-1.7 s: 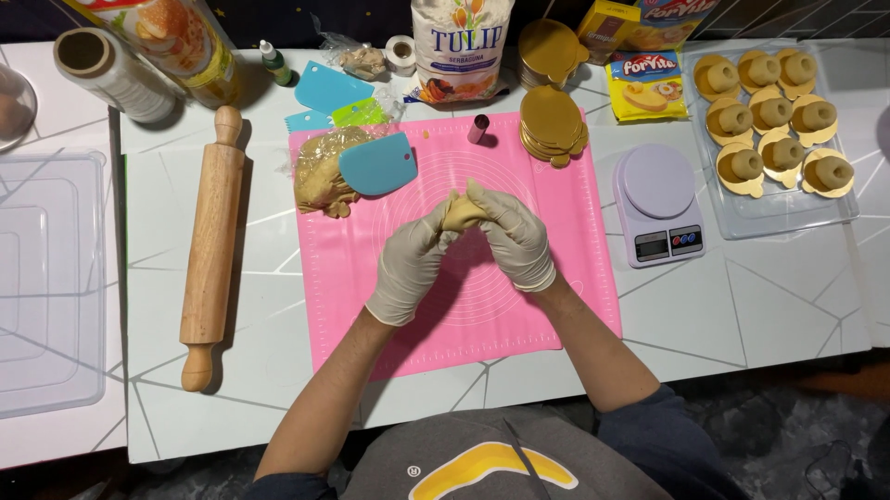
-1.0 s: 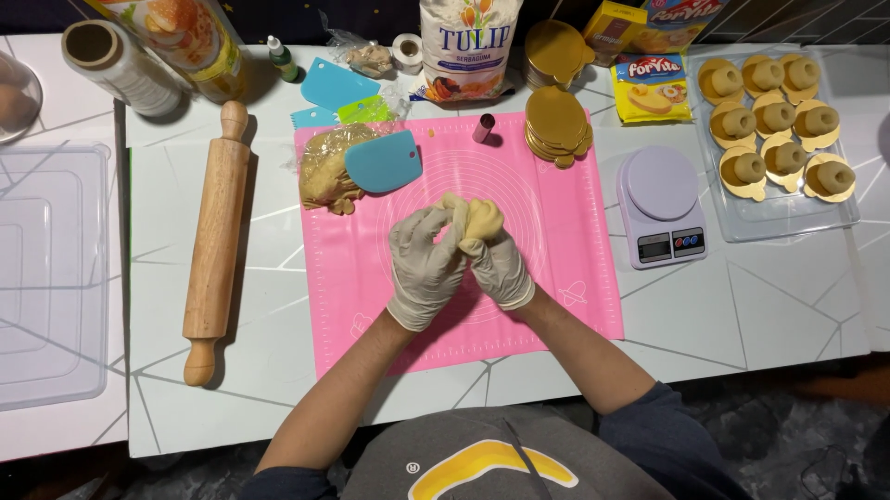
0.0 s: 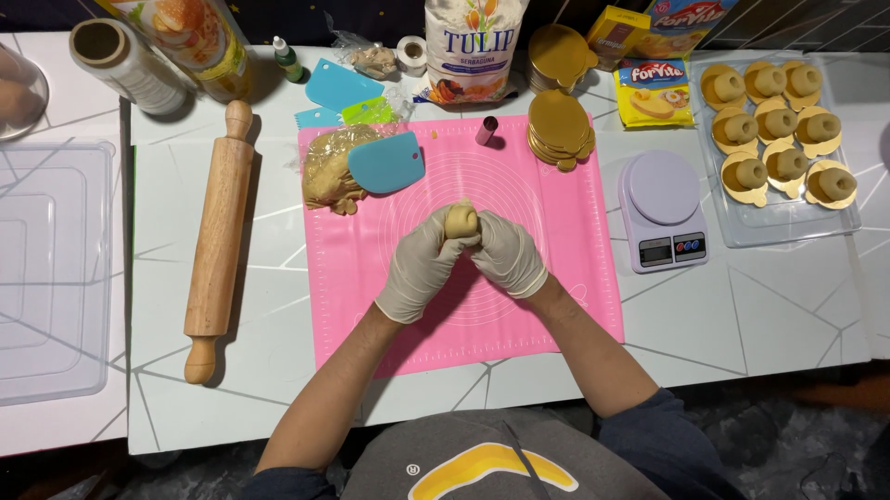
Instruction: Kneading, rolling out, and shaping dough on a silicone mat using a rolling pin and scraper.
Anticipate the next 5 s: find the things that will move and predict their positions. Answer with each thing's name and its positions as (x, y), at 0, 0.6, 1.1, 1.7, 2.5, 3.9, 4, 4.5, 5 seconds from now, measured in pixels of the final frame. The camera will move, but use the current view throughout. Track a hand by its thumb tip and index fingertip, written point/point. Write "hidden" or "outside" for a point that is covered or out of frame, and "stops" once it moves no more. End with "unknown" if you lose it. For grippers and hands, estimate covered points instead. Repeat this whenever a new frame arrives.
small ball of dough: (460, 221) (462, 221) (462, 222) (451, 222) (470, 228) (444, 238) (447, 240) (439, 233) (486, 233)
left hand: (477, 239)/(464, 210) (476, 232)/(470, 214) (490, 249)/(462, 187) (454, 227)/(446, 231) (479, 243)/(474, 235) (485, 246)/(456, 206) (482, 246)/(459, 216) (473, 240)/(456, 233) (478, 244)/(474, 202)
right hand: (471, 233)/(472, 239) (462, 225)/(464, 198) (454, 247)/(454, 236) (457, 243)/(462, 190) (447, 240)/(453, 204) (468, 242)/(452, 239) (465, 244)/(457, 245) (515, 211)/(484, 213) (510, 222)/(485, 183)

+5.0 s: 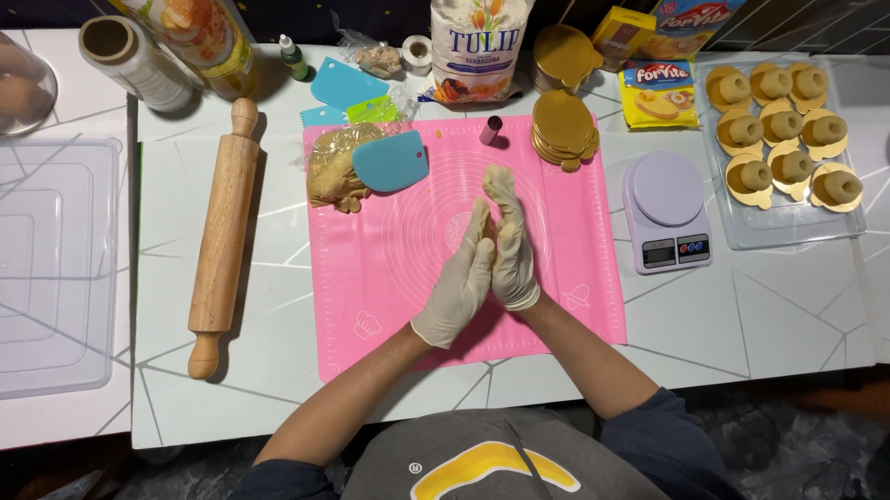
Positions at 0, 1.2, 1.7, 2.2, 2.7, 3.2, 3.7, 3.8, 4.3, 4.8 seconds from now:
small ball of dough: (491, 232) (502, 241) (477, 226) (454, 212) (477, 221) (472, 228) (467, 236) (466, 237) (458, 230) (475, 226)
left hand: (483, 242)/(479, 201) (506, 267)/(495, 180) (487, 240)/(495, 144) (418, 164)/(440, 112) (446, 190)/(455, 121) (496, 269)/(521, 161) (473, 259)/(501, 151) (424, 231)/(448, 111) (413, 215)/(424, 110) (434, 193)/(439, 111)
right hand: (514, 221)/(490, 181) (559, 227)/(531, 120) (482, 243)/(479, 159) (502, 263)/(473, 152) (489, 222)/(479, 147) (514, 210)/(479, 149) (505, 214)/(508, 178) (498, 224)/(467, 168) (481, 232)/(449, 160) (472, 215)/(465, 159)

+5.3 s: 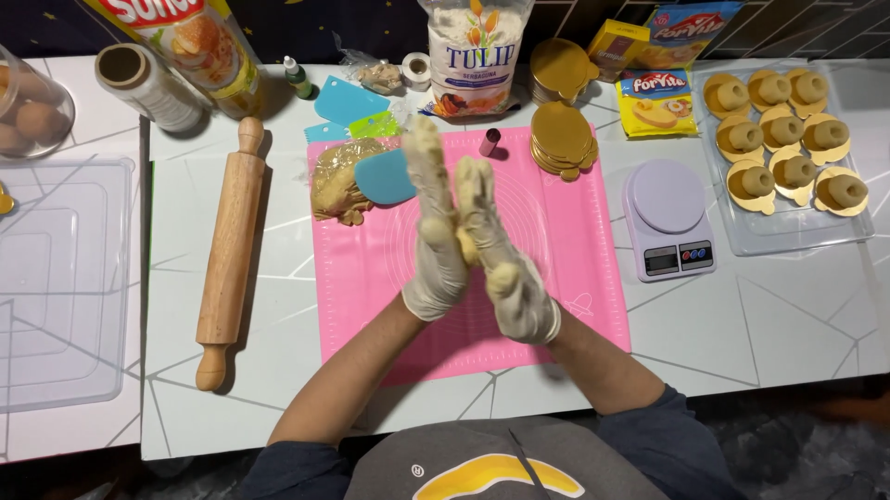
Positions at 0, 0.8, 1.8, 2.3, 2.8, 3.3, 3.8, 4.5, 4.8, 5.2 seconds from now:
small ball of dough: (469, 246) (464, 240) (447, 242) (479, 202) (467, 228) (471, 232) (471, 241) (476, 245) (470, 243) (467, 242)
left hand: (431, 220)/(428, 138) (457, 250)/(452, 152) (394, 225)/(397, 126) (451, 182)/(458, 148) (474, 245)/(450, 183) (468, 246)/(454, 213) (469, 261)/(464, 221) (483, 288)/(480, 230) (453, 251)/(438, 203) (428, 255)/(427, 209)
right hand: (476, 252)/(451, 187) (471, 263)/(450, 186) (448, 256)/(428, 185) (477, 209)/(464, 191) (456, 253)/(472, 205) (473, 248)/(482, 211) (469, 262)/(477, 230) (497, 231)/(492, 223) (470, 255)/(464, 223) (465, 261)/(460, 228)

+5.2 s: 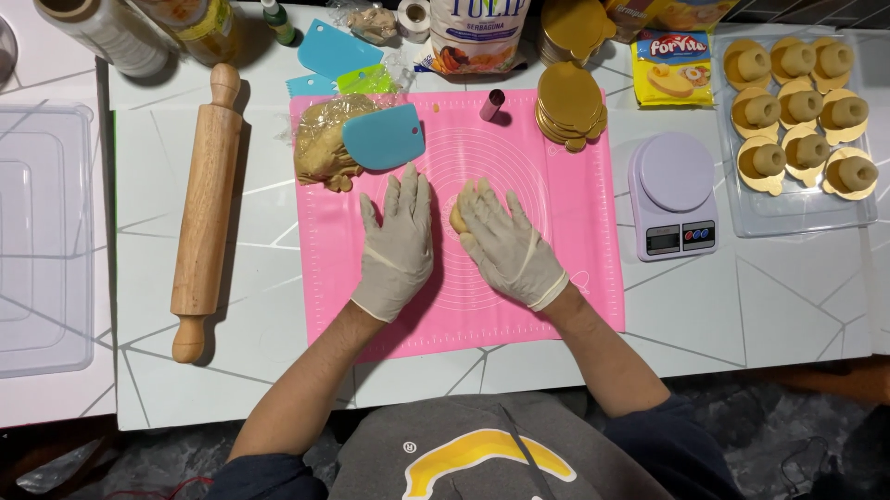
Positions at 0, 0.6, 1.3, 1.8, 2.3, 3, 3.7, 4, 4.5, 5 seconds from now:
left hand: (422, 229)/(422, 178) (465, 245)/(469, 201) (424, 235)/(420, 186) (468, 250)/(471, 199) (495, 271)/(461, 214) (441, 248)/(417, 198) (461, 253)/(459, 199) (452, 243)/(452, 191) (434, 239)/(437, 186) (447, 257)/(450, 194)
right hand: (462, 238)/(458, 201) (490, 219)/(481, 186) (460, 241)/(453, 208) (509, 212)/(491, 182) (515, 210)/(493, 189) (477, 252)/(458, 211) (509, 218)/(486, 189) (483, 246)/(461, 210) (466, 266)/(454, 224) (455, 260)/(452, 229)

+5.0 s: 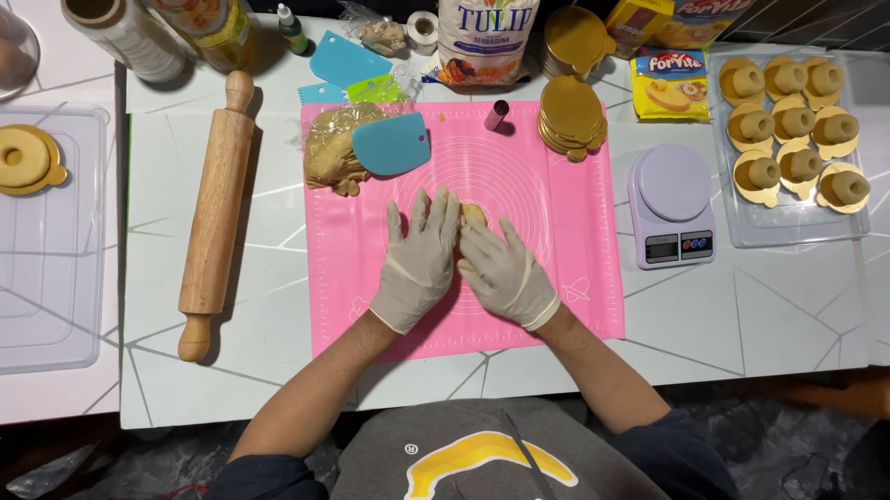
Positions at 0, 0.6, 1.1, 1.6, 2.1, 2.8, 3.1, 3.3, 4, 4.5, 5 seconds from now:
left hand: (450, 262)/(454, 200) (453, 254)/(455, 206) (439, 243)/(431, 194) (453, 250)/(446, 198) (504, 270)/(483, 211) (433, 226)/(427, 182) (442, 235)/(443, 184) (458, 239)/(455, 192) (464, 246)/(465, 201) (470, 239)/(463, 193) (469, 250)/(474, 199)
right hand: (458, 264)/(455, 234) (474, 254)/(477, 209) (458, 253)/(458, 211) (463, 249)/(456, 210) (515, 222)/(507, 193) (471, 253)/(469, 208) (458, 255)/(456, 213) (476, 245)/(470, 209) (480, 237)/(482, 194) (471, 238)/(473, 197) (496, 223)/(491, 192)

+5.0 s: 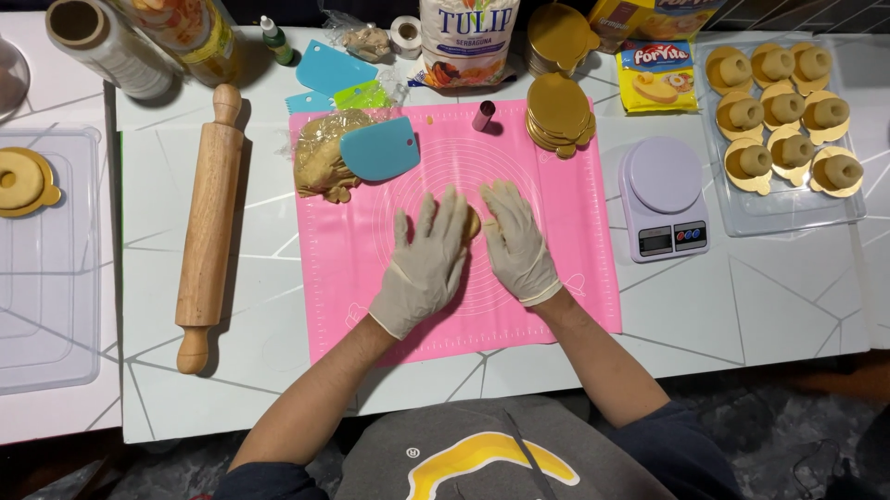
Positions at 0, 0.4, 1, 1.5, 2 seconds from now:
small metal cylinder cutter: (484, 115) (484, 115) (484, 115) (481, 116) (518, 156)
left hand: (460, 251)/(462, 200) (483, 273)/(464, 220) (495, 276)/(461, 217) (495, 275)/(476, 215) (476, 257)/(462, 206)
right hand: (486, 223)/(480, 193) (500, 218)/(489, 193) (506, 197)/(515, 166) (467, 124)/(468, 99) (509, 174)/(514, 144)

